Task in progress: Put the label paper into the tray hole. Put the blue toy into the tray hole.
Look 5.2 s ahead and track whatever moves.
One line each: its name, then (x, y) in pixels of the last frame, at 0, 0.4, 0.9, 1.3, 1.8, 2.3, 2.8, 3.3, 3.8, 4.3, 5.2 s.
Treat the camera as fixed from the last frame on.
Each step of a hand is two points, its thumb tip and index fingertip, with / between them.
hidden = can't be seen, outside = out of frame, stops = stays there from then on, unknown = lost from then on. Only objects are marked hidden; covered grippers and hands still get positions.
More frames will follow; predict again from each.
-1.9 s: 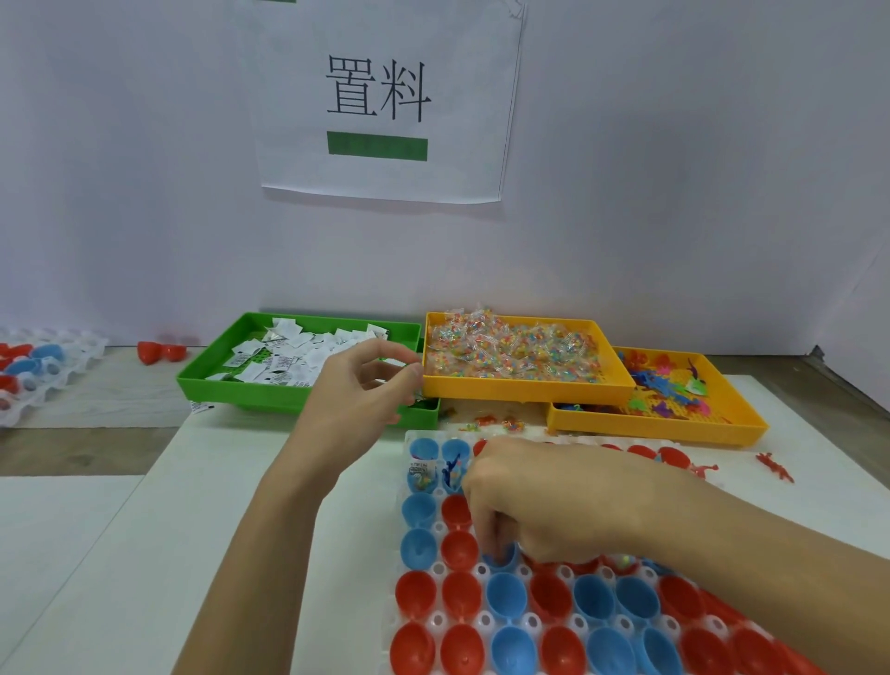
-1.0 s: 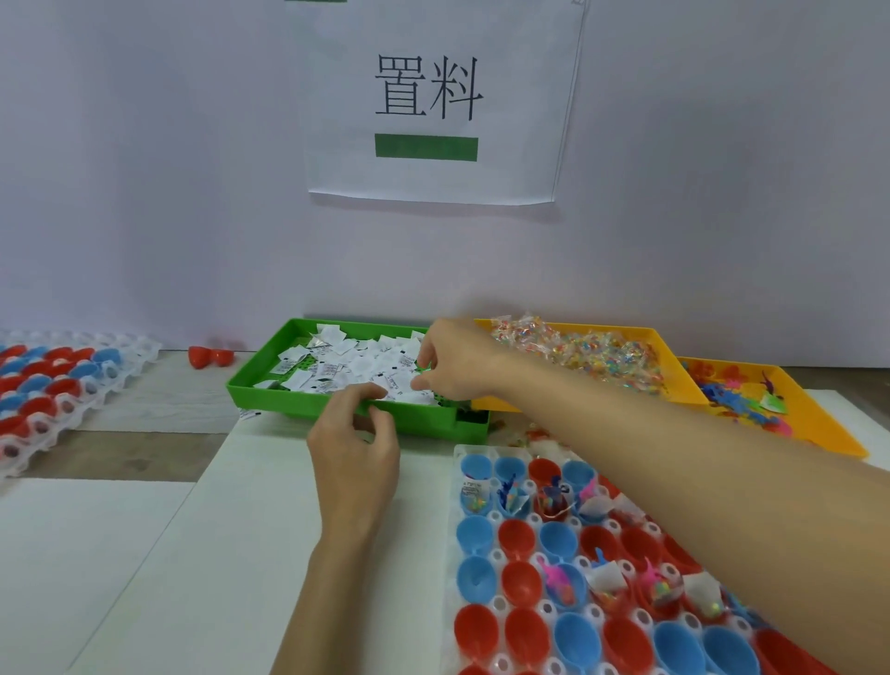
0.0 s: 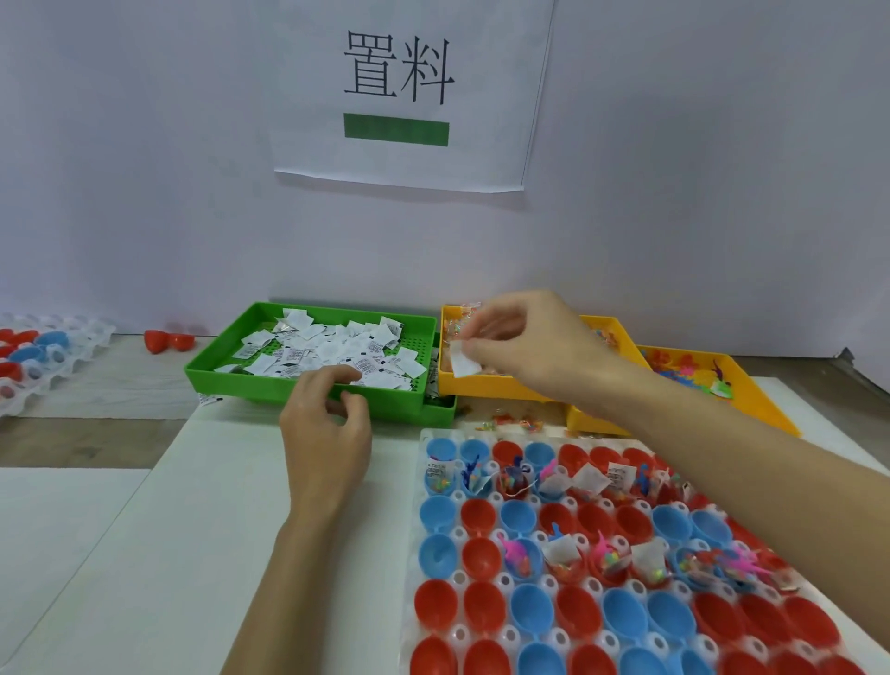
pile of colorful plastic toys: (688, 376) (688, 376) (688, 376) (688, 376) (688, 376) (688, 376) (688, 376) (688, 376) (683, 370) (706, 371) (805, 393)
white label paper: (464, 358) (524, 502) (532, 549) (523, 553) (523, 556) (520, 548) stops
left hand: (347, 395)/(364, 376) (348, 394)/(365, 378) (349, 395)/(366, 377) (349, 394)/(366, 378) (349, 393)/(367, 378) (352, 399)/(371, 383) (355, 340)/(369, 324) (733, 380)/(746, 376) (716, 402)/(723, 395) (763, 425)/(759, 416) (675, 374)/(664, 339)
right hand: (460, 343)/(456, 343) (511, 488)/(519, 496) (506, 529)/(514, 541) (507, 533)/(504, 534) (507, 530)/(508, 541) (703, 399)/(682, 391) (809, 470)/(802, 430) (842, 467)/(838, 436) (841, 466)/(829, 431) stops

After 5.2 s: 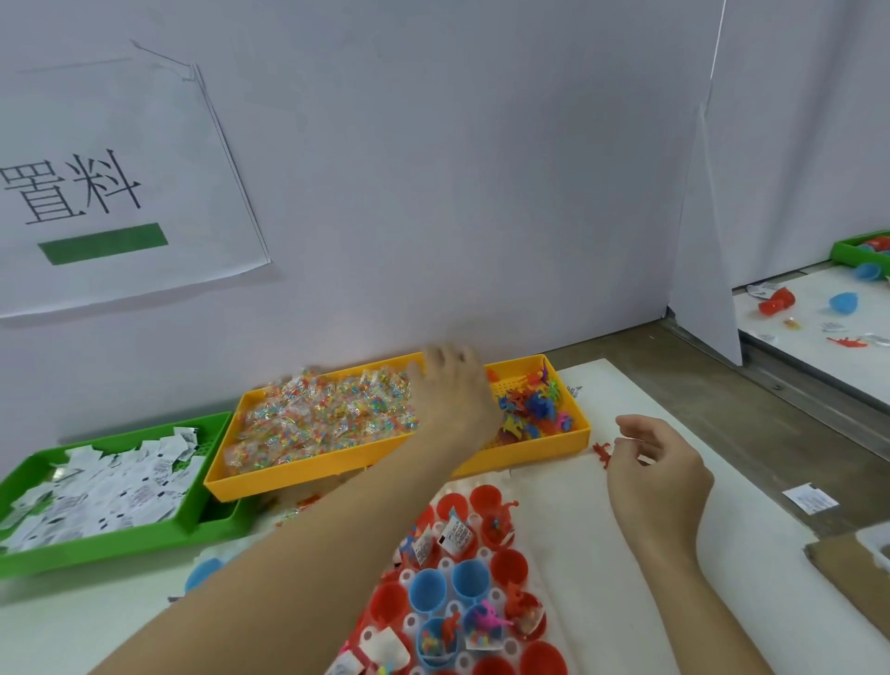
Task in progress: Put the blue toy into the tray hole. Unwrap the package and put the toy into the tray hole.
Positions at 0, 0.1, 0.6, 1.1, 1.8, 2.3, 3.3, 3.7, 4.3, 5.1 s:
yellow tray of clear packets: (327, 423) (327, 423) (336, 416) (314, 396) (221, 413) (261, 415) (280, 413) (278, 415) (261, 421) (261, 421)
yellow toy tray: (503, 415) (503, 415) (503, 415) (503, 415) (480, 416) (468, 422) (458, 418) (438, 429) stops
pile of colorful plastic toys: (530, 408) (530, 408) (530, 408) (530, 408) (483, 410) (468, 422) (470, 416) stops
left hand: (475, 398)/(463, 363) (445, 406)/(423, 373) (373, 480)/(357, 452) (328, 440)/(334, 429) (234, 457)/(233, 448) (264, 459)/(285, 439) (290, 441)/(309, 420) (312, 448)/(307, 406) (253, 445)/(253, 432) (208, 472)/(220, 475)
right hand: (630, 445)/(615, 420) (631, 446)/(614, 421) (627, 446)/(611, 421) (629, 447)/(610, 422) (375, 435)/(365, 406) (426, 411)/(417, 391) (469, 419)/(455, 392) (480, 402)/(475, 391) (503, 387)/(502, 384) (465, 385)/(460, 381)

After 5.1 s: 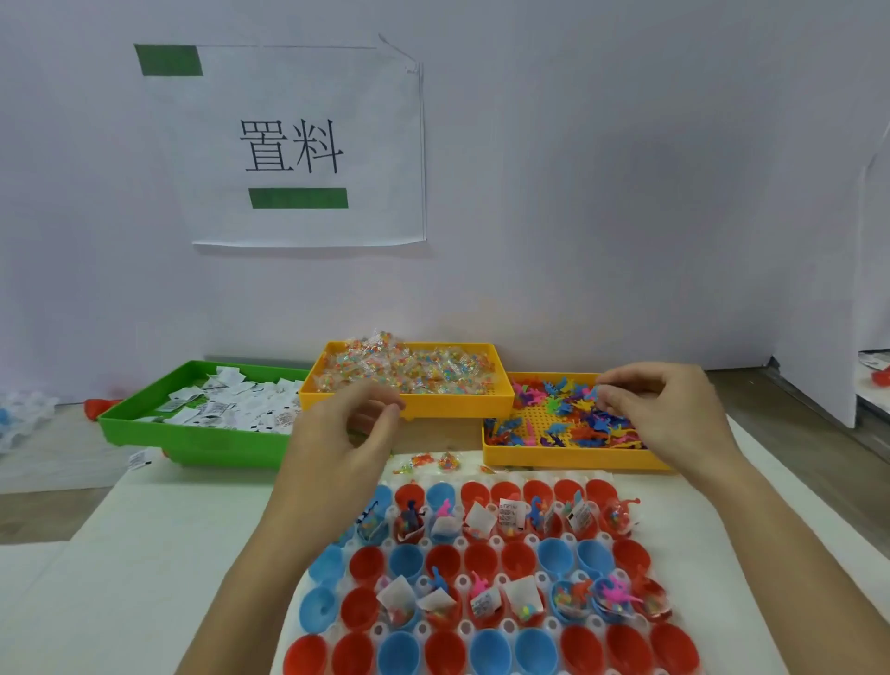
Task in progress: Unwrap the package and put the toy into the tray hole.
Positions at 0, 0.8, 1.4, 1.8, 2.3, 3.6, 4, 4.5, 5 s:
small blue toy: (601, 394) (472, 424) (398, 532) (358, 591) (366, 589) stops
small clear bead packet: hidden hidden hidden hidden hidden (468, 397) (464, 401) (471, 408) (479, 416)
left hand: (394, 407)/(409, 411) (483, 427)/(478, 426) (336, 566)/(324, 570) (375, 587)/(364, 585) (381, 503)/(375, 498) (469, 397)/(485, 386) (459, 400)/(473, 388) (476, 408)/(473, 395) (484, 425)/(481, 410)
right hand: (600, 385)/(596, 380) (474, 427)/(467, 421) (522, 407)/(496, 393) (530, 400)/(500, 387) (555, 390)/(523, 374) (480, 388)/(473, 395) (471, 396)/(467, 385) (477, 401)/(469, 398) (475, 411)/(468, 400)

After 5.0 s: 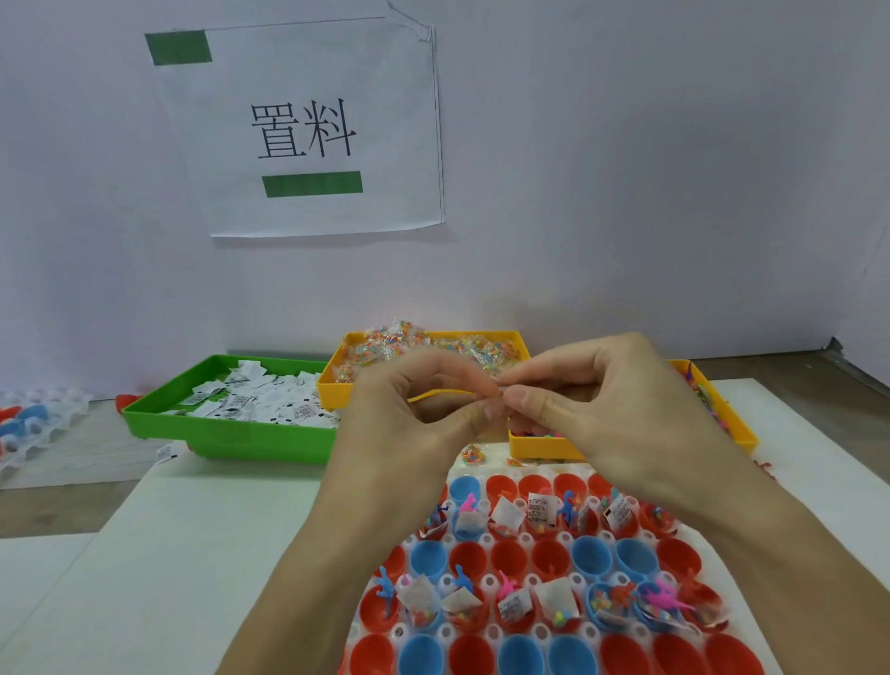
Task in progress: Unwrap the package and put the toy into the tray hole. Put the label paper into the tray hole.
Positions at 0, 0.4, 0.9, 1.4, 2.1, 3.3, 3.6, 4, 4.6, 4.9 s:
small clear bead packet: (501, 395) (471, 398) (418, 517) (378, 605) (378, 610) (378, 610) (378, 610) hidden hidden hidden
white label paper: hidden hidden hidden hidden hidden (268, 345) (326, 502) (364, 599) (378, 606) (381, 605)
left hand: (508, 409)/(504, 392) (488, 412)/(477, 395) (384, 581)/(376, 571) (390, 615)/(378, 555) (310, 391)/(281, 388) (265, 350)/(280, 350) (339, 502)/(340, 524) (380, 612)/(381, 610) (392, 607)/(381, 609) (386, 604)/(375, 602)
right hand: (497, 395)/(489, 382) (477, 398)/(474, 388) (501, 394)/(491, 405) (519, 377)/(505, 385) (557, 377)/(514, 374) (524, 381)/(507, 389) (522, 380)/(509, 393) (522, 382)/(505, 395) (610, 404)/(609, 408) (649, 421)/(647, 419)

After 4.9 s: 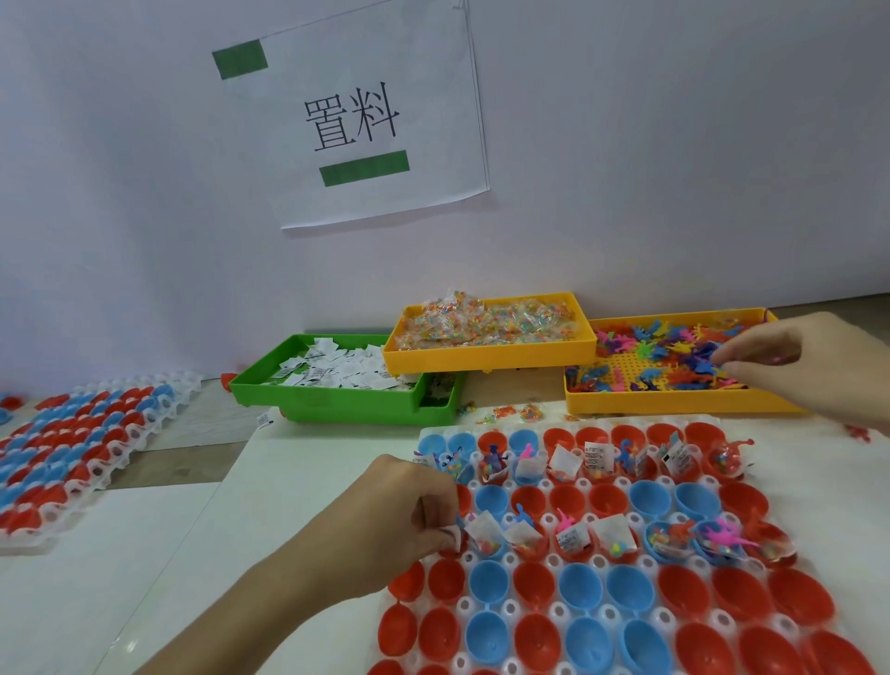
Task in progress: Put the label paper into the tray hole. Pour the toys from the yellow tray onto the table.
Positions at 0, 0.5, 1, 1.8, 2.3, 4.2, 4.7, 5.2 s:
yellow tray of clear packets: (489, 333) (489, 333) (487, 331) (467, 337) (470, 340) (412, 339) stops
yellow toy tray: (677, 363) (677, 363) (684, 363) outside outside hidden hidden outside
pile of colorful plastic toys: (667, 356) (667, 356) (691, 353) outside outside (563, 384) stops
left hand: (456, 536)/(446, 534) (454, 521)/(438, 485) (514, 370)/(519, 330) (490, 371)/(499, 359) (494, 374)/(497, 365) (427, 366)/(435, 368) (430, 366)/(437, 367) (441, 369)/(440, 349)
right hand: (713, 371)/(709, 368) (722, 379)/(714, 368) (761, 407)/(763, 389) outside outside (745, 377)/(763, 392) unknown

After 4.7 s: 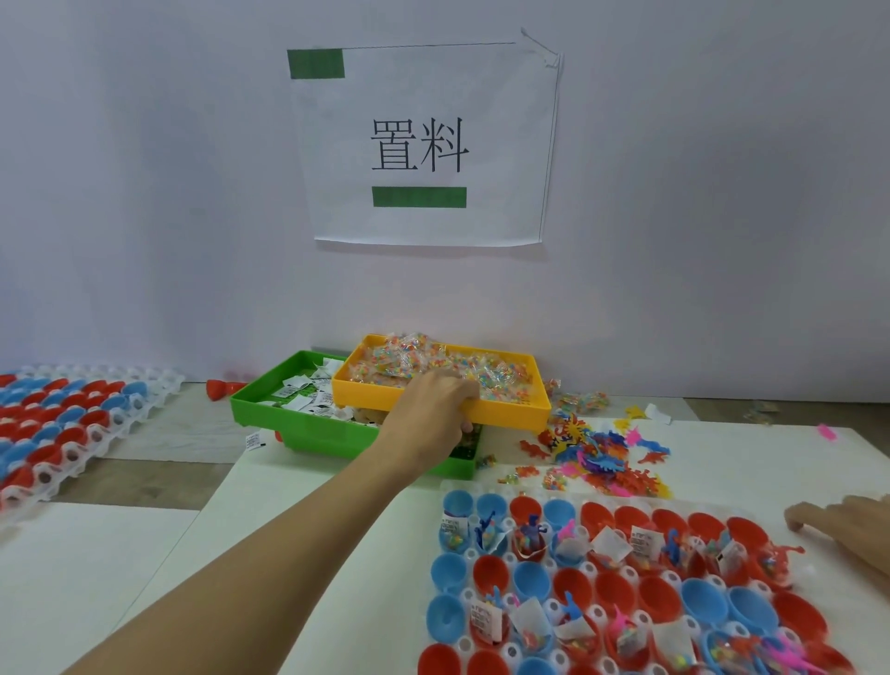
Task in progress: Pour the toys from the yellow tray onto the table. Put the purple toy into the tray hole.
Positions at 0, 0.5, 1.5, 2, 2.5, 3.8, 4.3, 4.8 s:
yellow tray of clear packets: (444, 380) (446, 381) (420, 398) stops
small purple toy: hidden hidden hidden (565, 452) (460, 460) (447, 601) stops
left hand: (459, 412)/(467, 415) (470, 417)/(474, 396) (384, 487)/(400, 480) (413, 479)/(433, 480) (453, 467)/(449, 454) (381, 457)/(394, 473) (379, 451)/(396, 470) (375, 450)/(397, 466)

